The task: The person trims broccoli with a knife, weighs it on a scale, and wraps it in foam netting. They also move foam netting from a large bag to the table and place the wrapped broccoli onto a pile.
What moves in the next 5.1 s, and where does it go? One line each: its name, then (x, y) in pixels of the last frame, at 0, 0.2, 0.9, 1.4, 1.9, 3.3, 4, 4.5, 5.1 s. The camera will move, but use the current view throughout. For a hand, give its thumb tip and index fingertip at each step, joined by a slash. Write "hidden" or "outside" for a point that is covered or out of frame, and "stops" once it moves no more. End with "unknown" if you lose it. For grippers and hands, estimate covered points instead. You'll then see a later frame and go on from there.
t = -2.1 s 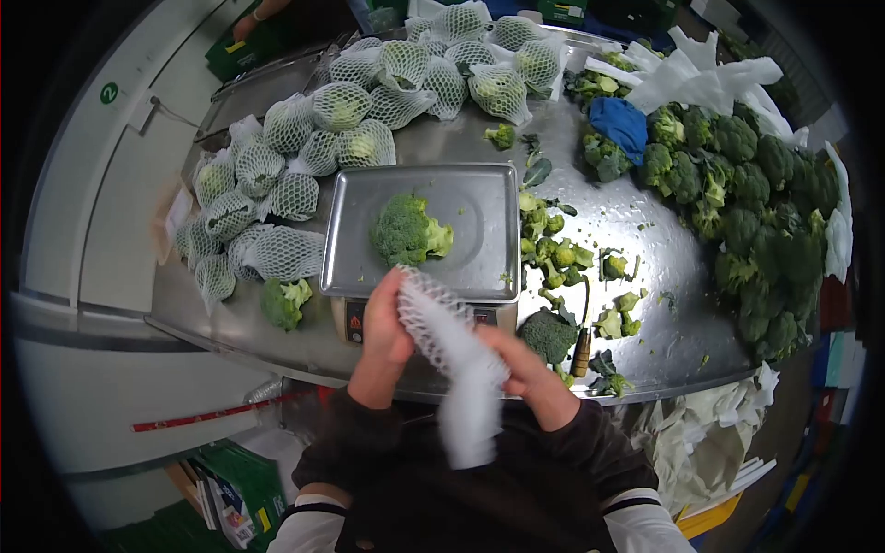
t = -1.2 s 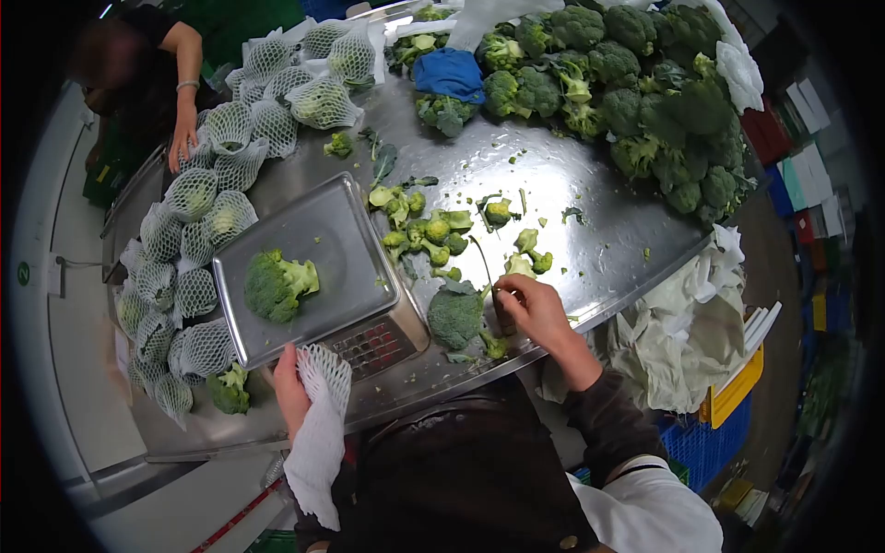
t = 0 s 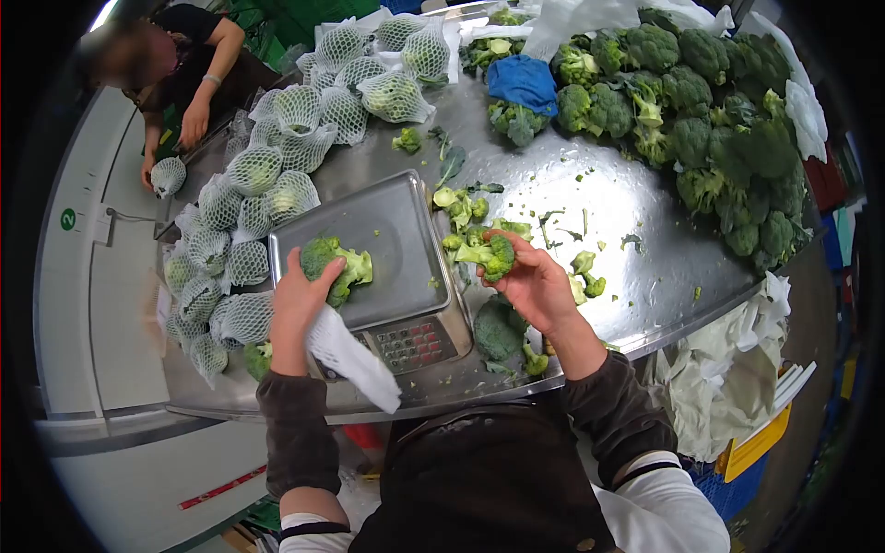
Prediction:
broccoli head: (335, 267) (326, 273) (314, 341) (367, 290) (364, 289) (360, 289) (360, 297) (360, 299) (367, 278)
white foam net sleeve: (350, 357) (351, 358) (347, 437) (382, 373) (378, 370) (385, 368) (380, 370) (371, 365) (361, 364)
small broccoli floret: (488, 256) (480, 283) (453, 317) (403, 288) (390, 288) hidden hidden hidden hidden
left hand: (335, 265)/(291, 251) (323, 279)/(295, 265) (288, 386)/(286, 300) (373, 315)/(338, 268) (372, 316)/(342, 266) (373, 315)/(344, 265) (375, 328)/(342, 277) (371, 328)/(341, 280) (365, 301)/(329, 251)
right hand: (522, 252)/(489, 231) (501, 276)/(475, 256) (470, 318)/(445, 299) (411, 303)/(410, 267) (396, 308)/(391, 276) (381, 293)/(375, 269) (367, 252)/(369, 229) (349, 232)/(350, 243) (366, 205)/(366, 215)

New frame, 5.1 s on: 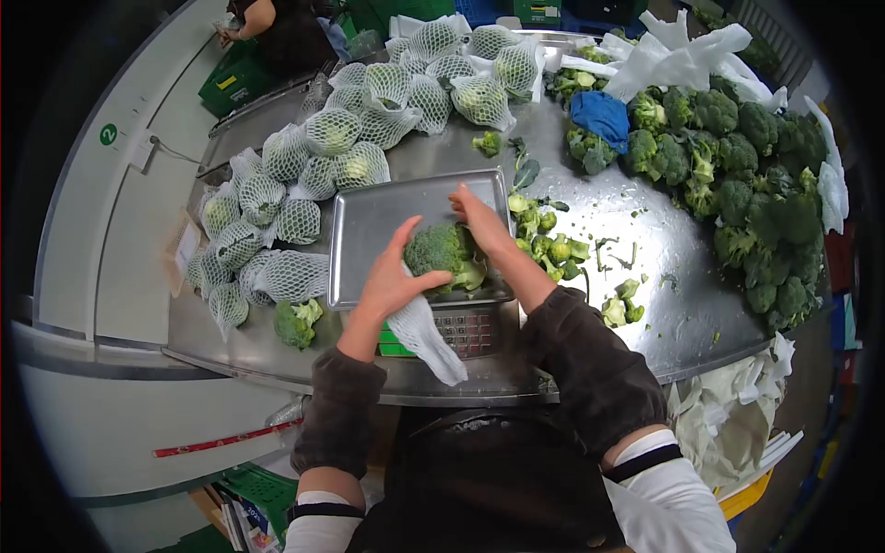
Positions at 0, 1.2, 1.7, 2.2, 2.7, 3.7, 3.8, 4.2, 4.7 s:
broccoli head: (444, 257) (439, 256) (439, 256) (498, 353) (383, 225) (351, 119) stops
white foam net sleeve: (425, 339) (464, 348) (461, 298) (520, 353) (384, 229) (351, 119) stops
broccoli head with a leaf: hidden hidden hidden hidden hidden (806, 224) (810, 213) (724, 241) (523, 270)
left hand: (446, 277)/(417, 222) (447, 339)/(478, 334) (390, 261)/(409, 258) (477, 302)/(497, 309) (343, 233)/(362, 207) (338, 221)/(352, 211) (357, 227)/(369, 218) (566, 263)/(573, 259) (475, 268)/(484, 245)
right hand: (461, 189)/(449, 200) (516, 289)/(490, 296) (503, 254)/(489, 251) (603, 301)/(564, 308) (455, 345)/(449, 353) (792, 221)/(813, 252) (797, 202)/(820, 233) (744, 260)/(750, 243) (575, 324)/(593, 267)

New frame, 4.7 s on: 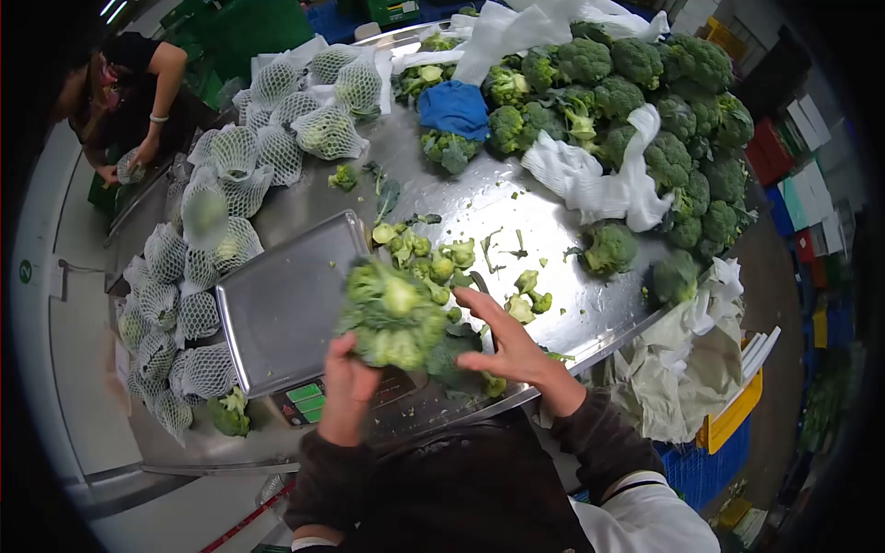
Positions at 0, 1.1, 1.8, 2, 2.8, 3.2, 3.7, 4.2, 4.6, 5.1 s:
broccoli head with a leaf: (393, 315) (303, 320) (303, 309) (306, 317) (301, 324) stops
white foam net sleeve: hidden hidden hidden hidden (627, 147) (465, 255) (402, 325) (402, 366) (427, 386) (483, 410)
left hand: (338, 336)/(349, 301) (236, 349)/(202, 328) (322, 340)/(283, 290) (317, 357)/(285, 296) (406, 357)/(387, 317) (493, 279)/(481, 255) (368, 304)/(368, 286) (379, 332)/(375, 316) (428, 356)/(431, 336) (433, 368)/(430, 350)
right hand: (459, 359)/(463, 291) (504, 312)/(510, 308) (492, 325)/(501, 320) (544, 273)/(555, 256) (628, 189)/(633, 183) (510, 300)/(519, 287) (448, 345)/(445, 335) (443, 336)/(430, 322) (454, 334)/(454, 310) (459, 326)/(449, 314)

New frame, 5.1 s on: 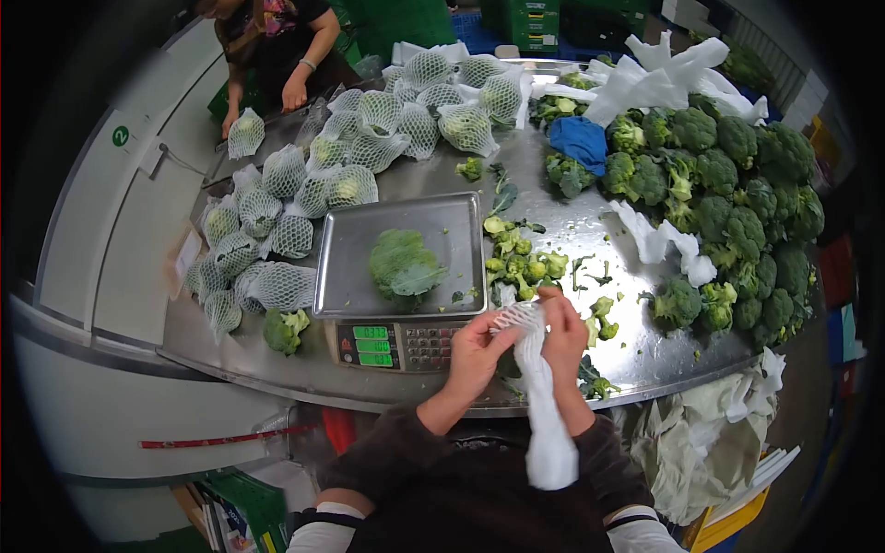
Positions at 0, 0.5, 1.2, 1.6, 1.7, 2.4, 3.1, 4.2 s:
broccoli head with a leaf: (405, 264) (405, 264) (381, 305) (395, 328) (404, 335) (391, 233) (355, 123) (355, 123)
white foam net sleeve: (539, 387) (455, 359) (351, 340) (403, 327) (409, 331) (391, 229) (355, 123) (355, 123)
broccoli head: (675, 303) (675, 303) (675, 303) (675, 303) (675, 303) (675, 303) (679, 301) (378, 250)
left hand: (514, 330)/(516, 316) (443, 376)/(456, 381) (328, 278)/(387, 276) (365, 325)/(396, 309) (391, 319)/(423, 310) (363, 259)/(381, 240) (333, 172)/(347, 167) (390, 260)/(352, 232)
right hand: (546, 303)/(540, 293) (477, 304)/(457, 315) (416, 335)/(396, 332) (467, 323)/(446, 330) (460, 315)/(442, 321) (410, 270)/(439, 212) (674, 288)/(709, 290) (664, 272)/(671, 247)

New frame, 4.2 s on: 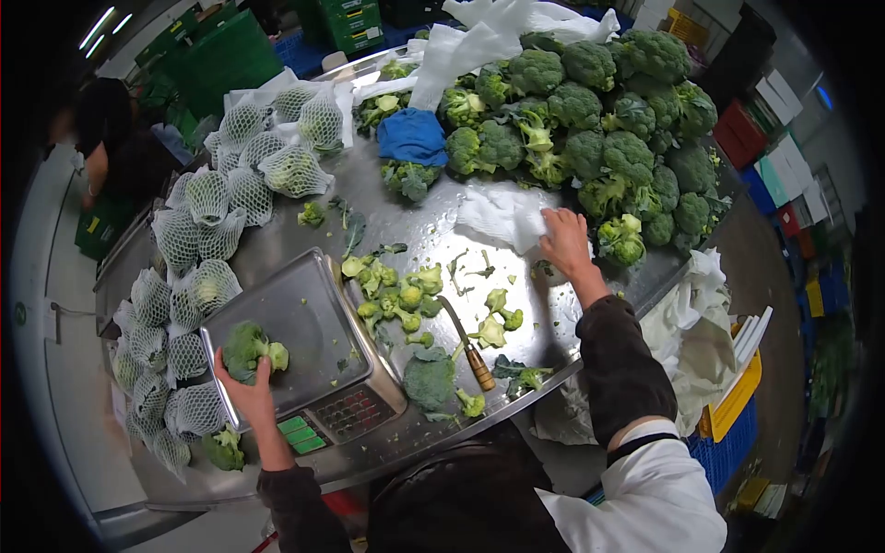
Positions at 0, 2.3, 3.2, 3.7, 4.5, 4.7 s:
broccoli head: (252, 351) (252, 373) (252, 373) (252, 373) (337, 459) (346, 435)
white foam net sleeve: (503, 217) (442, 404) (317, 455) (289, 409) (337, 445) (351, 432)
left hand: (264, 361)/(219, 348) (380, 394)/(372, 362) (268, 469)/(259, 442) (248, 422)/(248, 421) (276, 425)/(304, 417) (282, 413)/(299, 403)
right hand: (548, 237)/(547, 209) (375, 393)/(360, 375) (317, 457)/(297, 432) (287, 395)/(278, 378) (345, 401)/(320, 411) (383, 405)/(355, 414)

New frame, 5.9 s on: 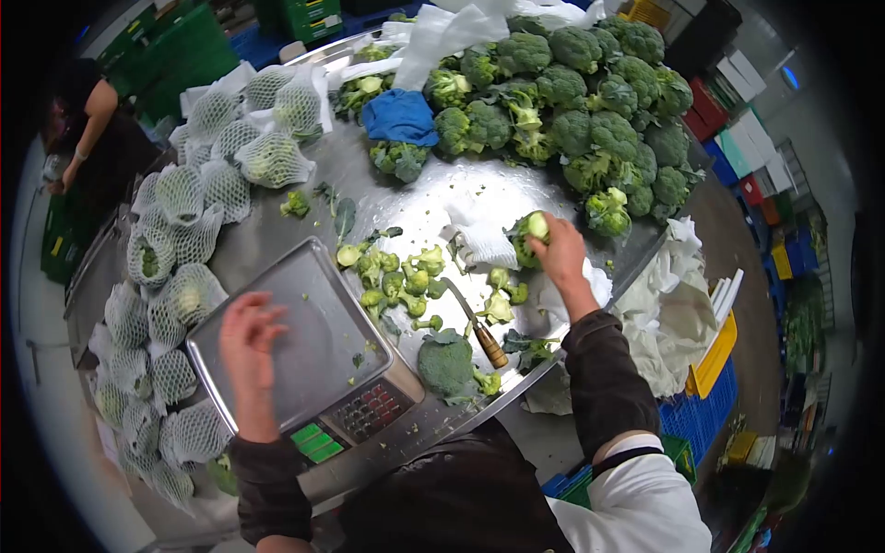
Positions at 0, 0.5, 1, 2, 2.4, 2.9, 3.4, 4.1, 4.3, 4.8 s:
broccoli head: (532, 238) (383, 337) (259, 356) (257, 360) (257, 360) (257, 360) (248, 359) (352, 463) (333, 468) (258, 322)
white foam net sleeve: (484, 238) (484, 238) (463, 264) (461, 377) (404, 427) (330, 444) (256, 401) (346, 440) (331, 447) (271, 325)
left hand: (248, 312)/(255, 298) (379, 368)/(340, 315) (303, 370)/(244, 349) (373, 388)/(376, 361) (352, 412)/(342, 397) (324, 434)/(337, 418) (246, 414)/(249, 387) (287, 452)/(312, 420) (280, 436)/(306, 405) (227, 320)/(243, 290)
right hand: (535, 235)/(551, 217) (443, 360)/(432, 302) (482, 262)/(489, 247) (392, 376)/(379, 363) (350, 371)/(338, 364) (328, 372)/(310, 384) (259, 365)/(251, 334) (377, 367)/(345, 386) (370, 371)/(337, 393) (314, 319)/(296, 335)

